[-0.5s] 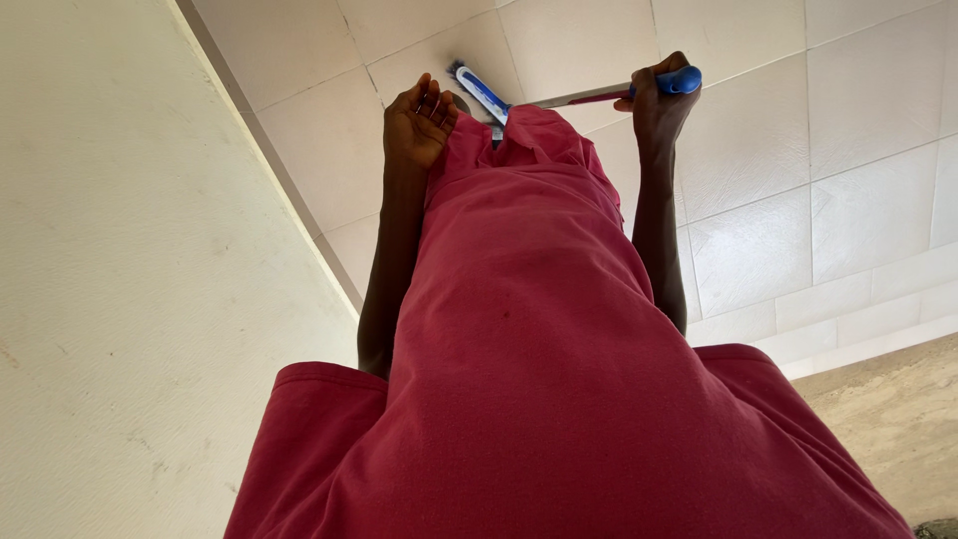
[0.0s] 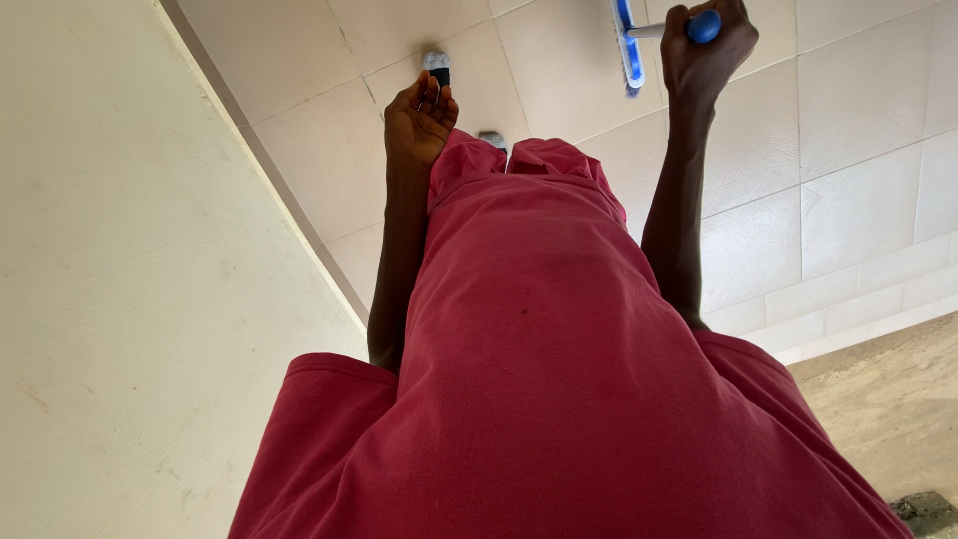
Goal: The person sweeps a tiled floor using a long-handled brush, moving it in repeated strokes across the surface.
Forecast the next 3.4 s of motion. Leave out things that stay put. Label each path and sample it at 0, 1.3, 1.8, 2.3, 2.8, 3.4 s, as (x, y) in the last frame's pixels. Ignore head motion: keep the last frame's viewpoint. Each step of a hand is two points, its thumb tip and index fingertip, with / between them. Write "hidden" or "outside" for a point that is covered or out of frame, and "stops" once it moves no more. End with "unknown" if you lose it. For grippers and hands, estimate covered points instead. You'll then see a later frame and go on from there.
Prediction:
blue and white long-handled brush: (653, 30) outside outside outside outside outside
left hand: (414, 84)/(425, 71) outside outside outside outside outside
right hand: (685, 7)/(690, 31) outside outside outside outside outside

